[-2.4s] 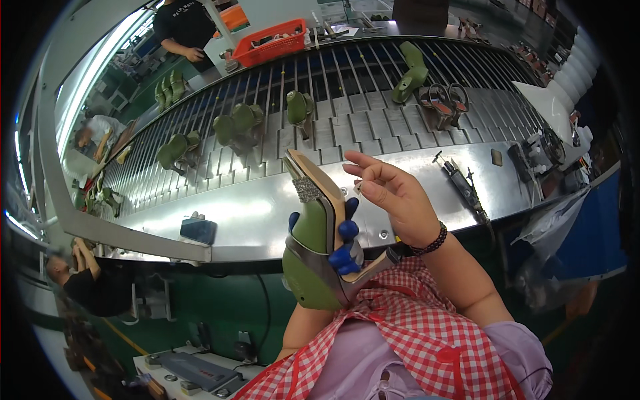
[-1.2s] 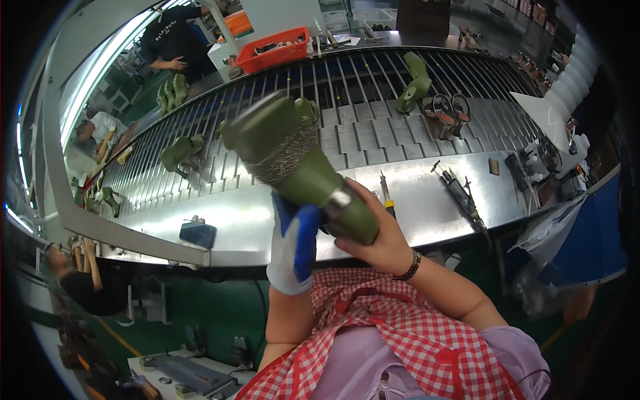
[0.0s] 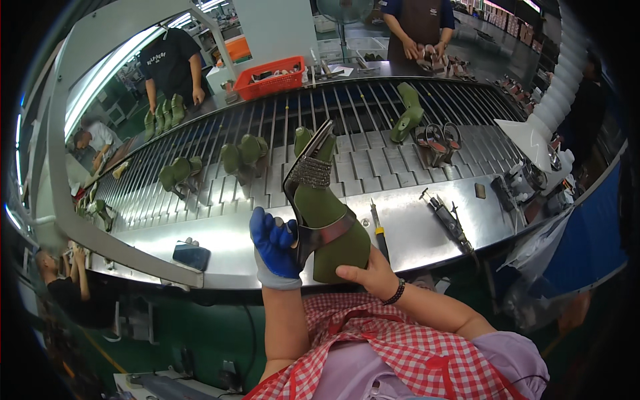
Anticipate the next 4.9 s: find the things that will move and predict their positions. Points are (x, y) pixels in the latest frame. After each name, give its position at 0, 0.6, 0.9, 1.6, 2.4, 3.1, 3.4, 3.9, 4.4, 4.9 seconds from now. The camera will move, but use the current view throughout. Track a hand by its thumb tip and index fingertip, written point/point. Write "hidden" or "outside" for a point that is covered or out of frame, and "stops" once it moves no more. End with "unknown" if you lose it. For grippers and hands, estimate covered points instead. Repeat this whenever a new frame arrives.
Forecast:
metallic high-heeled sandal with rhinestone strap: (304, 205) (289, 201) (263, 219) (269, 231) (295, 240) (293, 246) (296, 249) (295, 251) (289, 251) (289, 253)
green plastic shoe last: (326, 218) (321, 234) (340, 221) (351, 117) stops
yellow and black soldering iron: (380, 232) (380, 232) (380, 232) (380, 232) (373, 235) (403, 214) (380, 259) (362, 263) (363, 278) (353, 268)
left hand: (263, 210)/(267, 230) (243, 210)/(249, 228) (228, 220)/(233, 230) (276, 257)/(255, 242) (286, 254)/(313, 226) (286, 256)/(305, 233) (290, 258)/(307, 237) (287, 262)/(307, 239) (278, 261)/(297, 239) (280, 262)/(302, 240)
right hand: (339, 271)/(334, 239) (340, 289)/(320, 280) (358, 254)/(344, 245) (387, 196)/(385, 187) (387, 254)/(374, 249) (427, 238)/(427, 220) (407, 289)/(408, 265) (387, 293)/(387, 269) (390, 307)/(388, 286) (380, 299)/(381, 276)

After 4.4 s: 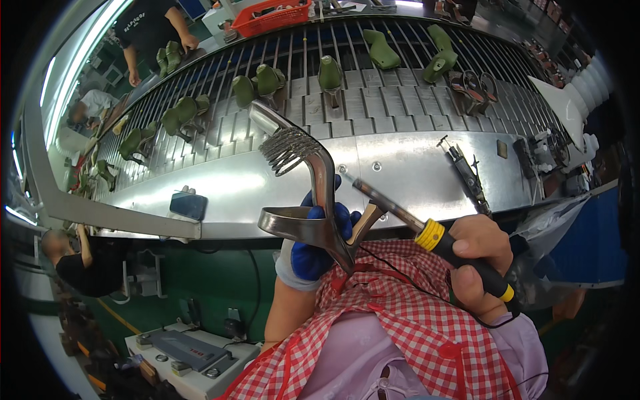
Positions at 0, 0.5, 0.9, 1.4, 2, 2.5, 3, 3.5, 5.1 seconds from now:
metallic high-heeled sandal with rhinestone strap: (320, 194) (321, 197) (306, 198) (285, 194) (356, 230) (303, 195) (285, 217) (288, 220) (248, 216)
yellow and black soldering iron: (431, 235) (418, 221) (399, 251) (443, 221) (431, 170) (390, 196) (357, 268) (345, 263) (370, 180)
left hand: (308, 207)/(328, 180) (311, 209)/(334, 181) (294, 205)/(317, 178) (280, 210)/(297, 185) (302, 231)/(306, 203) (268, 190)/(289, 166) (271, 214)/(292, 194) (282, 221)/(298, 200) (233, 210)/(255, 193)
right hand: (452, 271)/(455, 245) (441, 259)/(447, 232) (423, 284)/(424, 264) (454, 287)/(457, 247) (412, 201)/(427, 192) (370, 246)/(385, 228) (397, 317)/(377, 274) (380, 301)/(362, 274) (385, 192)/(369, 186)

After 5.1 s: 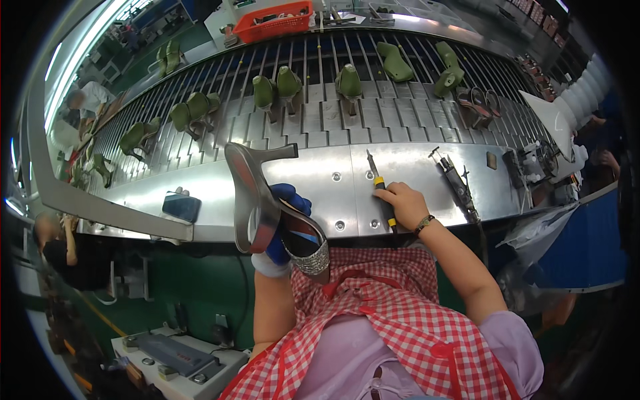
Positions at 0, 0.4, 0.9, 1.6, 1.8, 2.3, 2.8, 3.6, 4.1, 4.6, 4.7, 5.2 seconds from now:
metallic high-heeled sandal with rhinestone strap: (275, 210) (347, 235) (390, 177) (376, 85) (388, 90) stops
metallic high-heeled sandal with rhinestone strap: (350, 98) (350, 98) (350, 98) (350, 98) (351, 93) (333, 94) (263, 148) (233, 163) (236, 162) (258, 200) (263, 210) (279, 228)
green plastic shoe last: (349, 81) (349, 81) (349, 81) (349, 81) (350, 76) (340, 80) (266, 162) (239, 170) (238, 169) (238, 206) (238, 213) (248, 234)
left hand: (265, 202)/(285, 188) (343, 227)/(356, 218) (277, 152)/(281, 140) (287, 177)/(279, 167) (287, 177)/(279, 166) (284, 175)/(277, 167) (244, 164)/(281, 146) (224, 183)/(238, 168) (231, 185)/(232, 168) (225, 184)/(270, 171) (244, 188)/(286, 186) (269, 212)/(315, 235)
right hand: (393, 198)/(378, 191) (396, 194)/(377, 169) (438, 147)/(430, 142) (376, 96)/(387, 83) (347, 86)/(363, 79) (347, 85)/(345, 86) (294, 230)/(292, 167) (297, 220)/(294, 208) (301, 218)/(305, 212) (324, 171)/(321, 177) (313, 167)/(312, 174) (283, 179)/(284, 169)

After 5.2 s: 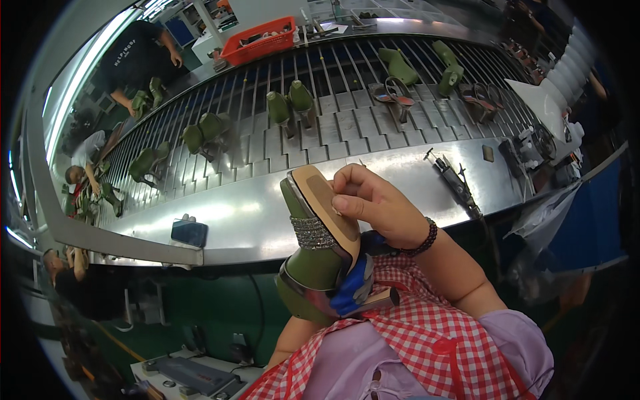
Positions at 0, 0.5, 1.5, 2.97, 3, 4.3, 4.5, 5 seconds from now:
metallic high-heeled sandal with rhinestone strap: (330, 245) (309, 235) (303, 173) (290, 181) (289, 180) (259, 208) (269, 216) (256, 204)
green plastic shoe last: (310, 255) (294, 243) (306, 176) (297, 185) (296, 184) (305, 160) (335, 128) (330, 66)
left hand: (317, 231)/(367, 247) (281, 217)/(325, 207) (253, 185)/(267, 211) (256, 186)/(272, 188) (253, 188)/(267, 195) (229, 204)/(236, 206) (237, 223)/(235, 221) (257, 230)/(244, 216)
right hand: (338, 202)/(332, 192) (339, 198)/(331, 177) (331, 221)/(336, 192) (322, 257)/(314, 223) (322, 257)/(313, 223) (339, 205)/(327, 195) (349, 143)/(349, 146) (360, 167)/(350, 152)

